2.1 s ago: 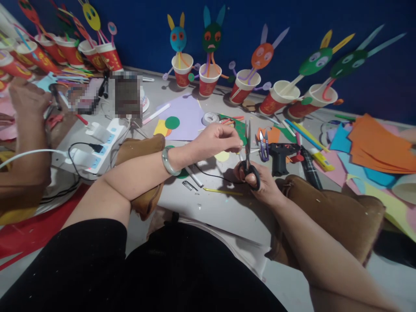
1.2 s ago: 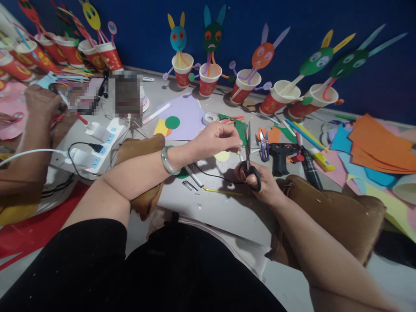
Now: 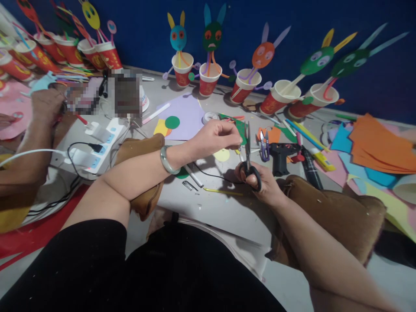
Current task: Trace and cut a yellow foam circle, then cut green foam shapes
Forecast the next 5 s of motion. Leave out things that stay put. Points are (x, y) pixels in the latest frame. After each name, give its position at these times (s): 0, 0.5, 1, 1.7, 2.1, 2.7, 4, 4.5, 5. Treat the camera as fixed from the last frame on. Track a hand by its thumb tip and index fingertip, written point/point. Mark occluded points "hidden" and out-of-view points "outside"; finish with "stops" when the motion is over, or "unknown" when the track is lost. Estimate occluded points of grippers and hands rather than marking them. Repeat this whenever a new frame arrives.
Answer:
black-handled scissors: (248, 162) (248, 162) (249, 160) (266, 149) (268, 149) (266, 148) (259, 148) stops
small green foam circle: (244, 141) (244, 142) (243, 137) (243, 162) (246, 161) (228, 143) (208, 143) stops
left hand: (242, 139)/(235, 146) (242, 140)/(234, 146) (242, 136)/(232, 142) (237, 159)/(234, 165) (245, 162)/(239, 164) (221, 141)/(221, 146) (205, 131)/(215, 133) (214, 126)/(222, 125) (215, 129)/(222, 130)
right hand: (247, 178)/(245, 180) (246, 178)/(244, 180) (246, 177)/(246, 180) (243, 164)/(246, 165) (243, 163)/(248, 164) (241, 159)/(248, 166) (235, 161)/(249, 167) (233, 161)/(243, 165) (234, 161)/(247, 167)

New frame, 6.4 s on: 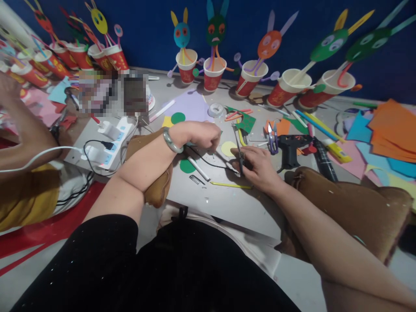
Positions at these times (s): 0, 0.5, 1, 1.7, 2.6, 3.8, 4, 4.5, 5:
black-handled scissors: (239, 153) (241, 153) (252, 148) (270, 141) (285, 137) (260, 150) stops
green foam scrap: hidden (219, 132) (229, 137) (249, 147) (262, 147) (261, 134) stops
left hand: (204, 144)/(210, 152) (211, 127)/(218, 129) (215, 130)/(220, 128) (248, 147)/(248, 140) (270, 148)/(252, 146) (267, 133)/(249, 135) (267, 133)/(249, 136) (261, 134)/(250, 135) (266, 131)/(248, 134)
right hand: (234, 162)/(230, 158) (234, 162)/(230, 156) (239, 156)/(239, 156) (246, 151)/(254, 157) (259, 145)/(264, 152) (248, 166)/(248, 164) (249, 165)/(249, 165) (250, 164)/(250, 167) (250, 165)/(251, 169)

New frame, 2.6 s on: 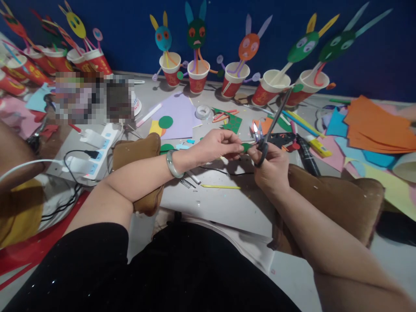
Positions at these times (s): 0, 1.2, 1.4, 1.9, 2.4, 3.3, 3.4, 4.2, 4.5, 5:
black-handled scissors: (268, 137) (245, 151) stops
green foam scrap: (247, 147) (244, 135) (244, 135) (244, 134) (242, 133) stops
left hand: (254, 149)/(237, 147) (249, 135)/(233, 137) (249, 134)/(233, 138) (245, 135)/(234, 137) (248, 132)/(232, 136) (244, 135)/(233, 136) (244, 134)/(232, 136) (253, 133)/(234, 140) (250, 140)/(232, 142) (246, 139)/(229, 141)
right hand: (244, 146)/(250, 152) (234, 168)/(235, 165) (234, 167)/(236, 166) (236, 166)/(238, 167) (235, 167)/(239, 169) stops

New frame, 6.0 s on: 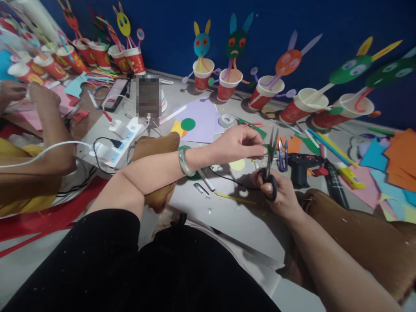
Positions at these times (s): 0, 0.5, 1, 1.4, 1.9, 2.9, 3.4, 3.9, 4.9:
left hand: (272, 156)/(257, 154) (278, 153)/(258, 153) (275, 154)/(260, 155) (275, 153)/(259, 154) (275, 155)/(258, 155) (291, 151)/(259, 155) (275, 159)/(256, 157) (274, 157)/(255, 156) (270, 157)/(252, 156)

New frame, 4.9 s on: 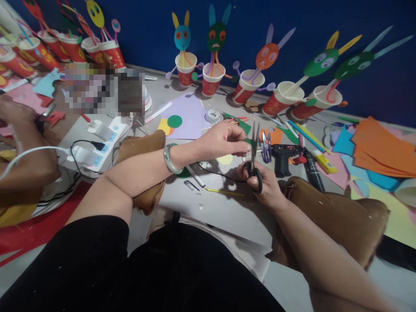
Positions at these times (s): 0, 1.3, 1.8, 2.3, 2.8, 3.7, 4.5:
left hand: (253, 149)/(236, 150) (254, 149)/(240, 150) (254, 148)/(241, 150) (248, 148)/(240, 151) (249, 146)/(241, 149) (246, 145)/(238, 148) (245, 146)/(237, 150)

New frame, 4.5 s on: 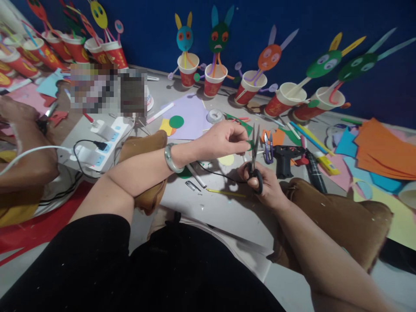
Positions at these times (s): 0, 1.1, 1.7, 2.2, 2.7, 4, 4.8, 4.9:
left hand: (247, 147)/(240, 151) (249, 150)/(237, 154) (259, 136)/(243, 150) (254, 150)/(242, 152) (252, 150)/(242, 152) stops

